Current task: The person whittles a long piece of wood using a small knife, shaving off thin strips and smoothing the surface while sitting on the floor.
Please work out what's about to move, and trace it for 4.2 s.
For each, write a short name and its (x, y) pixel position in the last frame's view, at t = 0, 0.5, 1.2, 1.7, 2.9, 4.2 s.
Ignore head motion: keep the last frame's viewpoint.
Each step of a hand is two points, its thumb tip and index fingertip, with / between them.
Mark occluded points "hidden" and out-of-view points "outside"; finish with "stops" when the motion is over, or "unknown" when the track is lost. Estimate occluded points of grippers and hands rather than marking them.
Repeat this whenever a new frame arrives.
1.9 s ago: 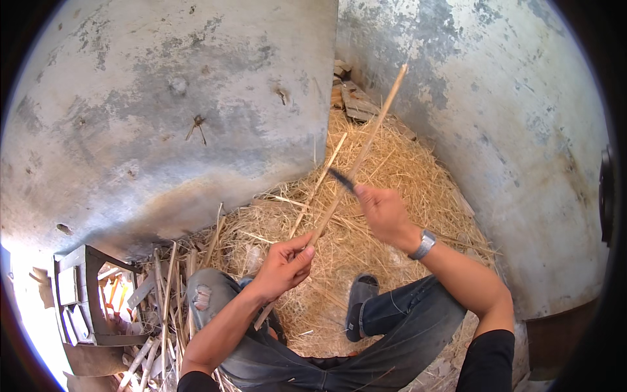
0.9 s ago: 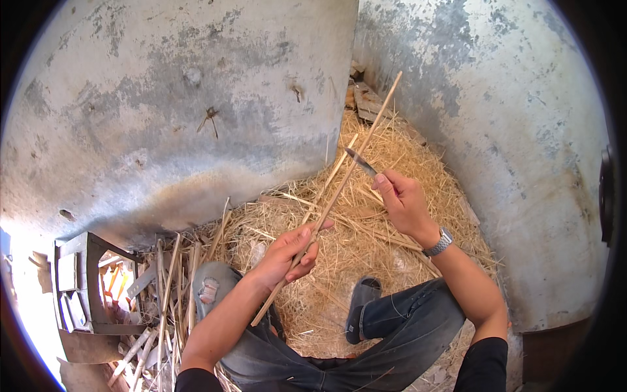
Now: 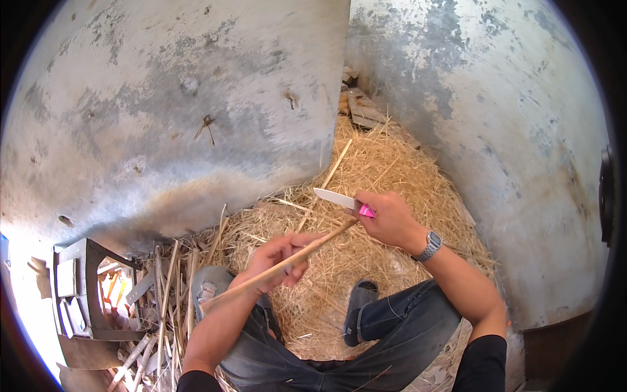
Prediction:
long thin wooden stick: (299, 256) (315, 229) (294, 215) (312, 211) (303, 212) (303, 214)
small knife with pink handle: (355, 205) (332, 235) (374, 184) (345, 195) (338, 216) (485, 239)
left hand: (297, 242)/(322, 236) (310, 235)/(315, 221) (274, 186)/(271, 177) (307, 175)/(304, 166) (299, 175)/(295, 170) (296, 175)/(291, 171)
right hand: (346, 221)/(356, 212) (323, 248)/(326, 245) (372, 193)/(365, 189) (349, 196)/(350, 224) (334, 226)/(330, 250) (475, 242)/(459, 256)

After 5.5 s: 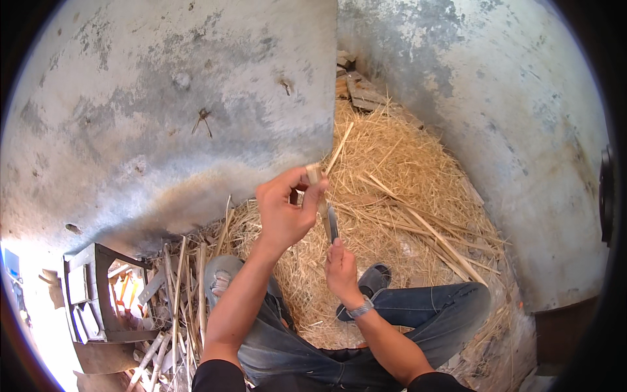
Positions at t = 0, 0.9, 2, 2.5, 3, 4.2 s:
long thin wooden stick: (322, 204) (302, 200) (297, 197) (297, 202) (291, 200) (297, 204)
small knife with pink handle: (335, 238) (322, 231) (316, 226) (345, 212) (346, 195) (322, 212)
left hand: (316, 180)/(312, 181) (295, 174)/(292, 171) (288, 173)/(286, 172) (284, 175)/(282, 173) (275, 164)/(272, 163) (280, 168)/(278, 165)
right hand: (341, 237)/(331, 261) (325, 231)/(320, 250) (322, 226)/(315, 244) (332, 226)/(323, 247) (328, 210)/(323, 231) (321, 218)/(320, 238)

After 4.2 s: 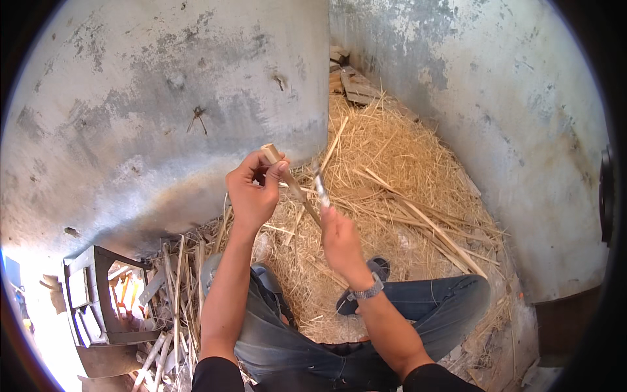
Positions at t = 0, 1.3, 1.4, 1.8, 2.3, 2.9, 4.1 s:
long thin wooden stick: (301, 196) (310, 202) (313, 199) (312, 195) (289, 193) (290, 192) (252, 262)
small knife with pink handle: (326, 204) (333, 241) (341, 218) (326, 230) (305, 220) (329, 251) (397, 231)
left hand: (284, 160)/(281, 157) (302, 170)/(298, 168) (303, 174)/(299, 171) (302, 165)/(299, 165) (267, 161)/(267, 159) (270, 158)/(275, 163) (107, 311)/(118, 315)
right hand: (325, 210)/(323, 230) (334, 236)/(335, 255) (342, 227)/(339, 250) (324, 233)/(321, 242) (306, 226)/(304, 236) (327, 251)/(326, 263) (399, 245)/(409, 246)

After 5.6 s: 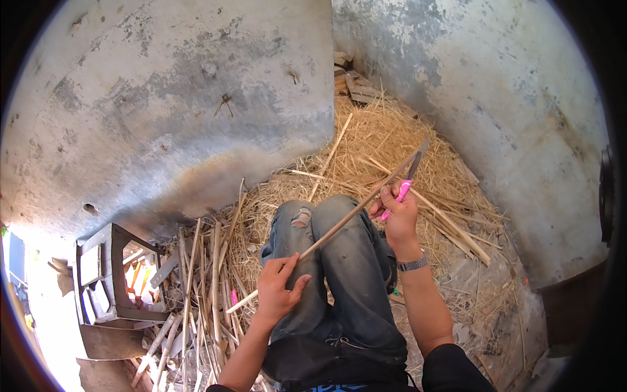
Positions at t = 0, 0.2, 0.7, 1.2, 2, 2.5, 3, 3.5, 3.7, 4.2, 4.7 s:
long thin wooden stick: (331, 232) (328, 244) (332, 234) (335, 233) (324, 242) stops
small knife with pink handle: (408, 181) (402, 186) (376, 205) (380, 170) (353, 201) (350, 198) (354, 187) (355, 185) (353, 189) (353, 190) (348, 199)
left hand: (302, 273)/(297, 260) (303, 274)/(299, 267) (308, 280)/(307, 268) (305, 287)/(307, 272) (306, 285)/(306, 272) (307, 284)/(307, 271) (307, 284)/(308, 271) (309, 281)/(308, 269) (311, 278)/(310, 266) (314, 272)/(314, 261) (315, 274)/(315, 257)
right hand: (384, 186)/(393, 193) (381, 194)/(385, 202) (381, 206)/(380, 218) (380, 172)/(386, 185) (363, 198)/(369, 206) (364, 189)/(370, 201) (363, 185)/(373, 196) (356, 192)/(368, 204) stops

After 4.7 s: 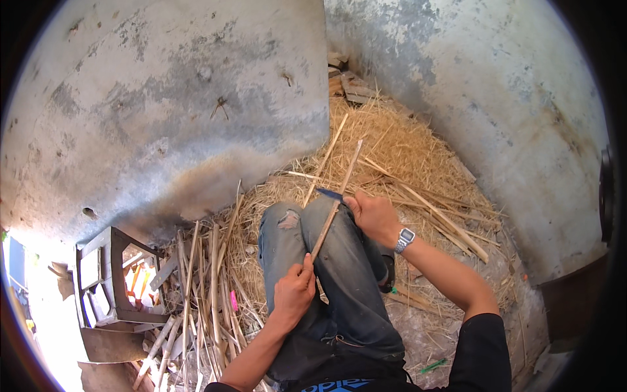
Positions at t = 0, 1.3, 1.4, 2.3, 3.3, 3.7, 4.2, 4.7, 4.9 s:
long thin wooden stick: (320, 240) (319, 235) (323, 233) (322, 239) (325, 232) (328, 223) (339, 211) (336, 212) (330, 211)
small knife with pink handle: (343, 198) (340, 184) (362, 168) (370, 175) (347, 191) (340, 207) (369, 167) (358, 171) (351, 182)
left hand: (312, 272)/(311, 256) (310, 263)/(310, 256) (313, 264)/(312, 256) (271, 317)/(268, 302) (272, 319)/(269, 309) (282, 307)/(279, 298) (293, 297)/(291, 281) (294, 295)/(293, 280) (294, 295)/(295, 284)
right hand: (349, 194)/(362, 203) (341, 188)/(355, 201) (346, 172)/(362, 186) (358, 176)/(365, 192) (354, 192)/(366, 203) (344, 210)/(356, 219) (366, 171)/(373, 187) (358, 177)/(366, 191) (356, 180)/(364, 194)

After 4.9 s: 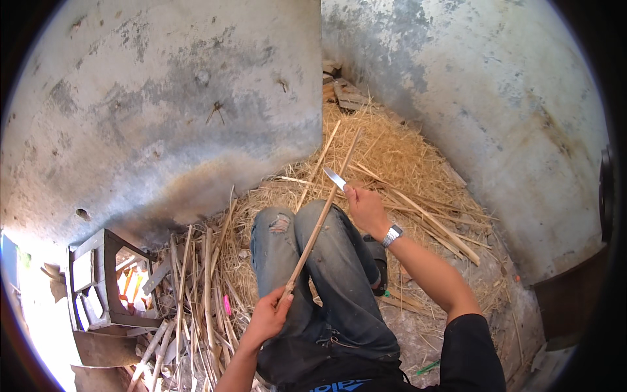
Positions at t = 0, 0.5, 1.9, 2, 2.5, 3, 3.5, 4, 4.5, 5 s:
long thin wooden stick: (324, 215) (323, 215) (325, 213) (328, 215) (330, 200) (330, 206) (330, 208) (322, 216) (335, 208) (325, 219)
small knife with pink handle: (345, 186) (340, 193) (341, 194) (343, 196) (328, 209) (353, 187) (342, 196) (342, 195) (365, 166) (324, 234)
left hand: (290, 297)/(290, 287) (290, 299)/(295, 294) (295, 298)/(294, 291) (293, 299)/(293, 291) (301, 285)/(301, 278) (300, 288)/(302, 281) (304, 280)/(304, 275) (307, 268)/(316, 275) (303, 275)/(305, 272) (304, 277)/(301, 264)
right hand: (349, 185)/(357, 198) (344, 190)/(353, 205) (345, 192)/(356, 207) (347, 193)/(360, 209) (336, 208)/(346, 219) (356, 186)/(366, 200) (343, 204)/(353, 217) (341, 204)/(351, 217) (367, 165)/(373, 181) (330, 233)/(344, 245)

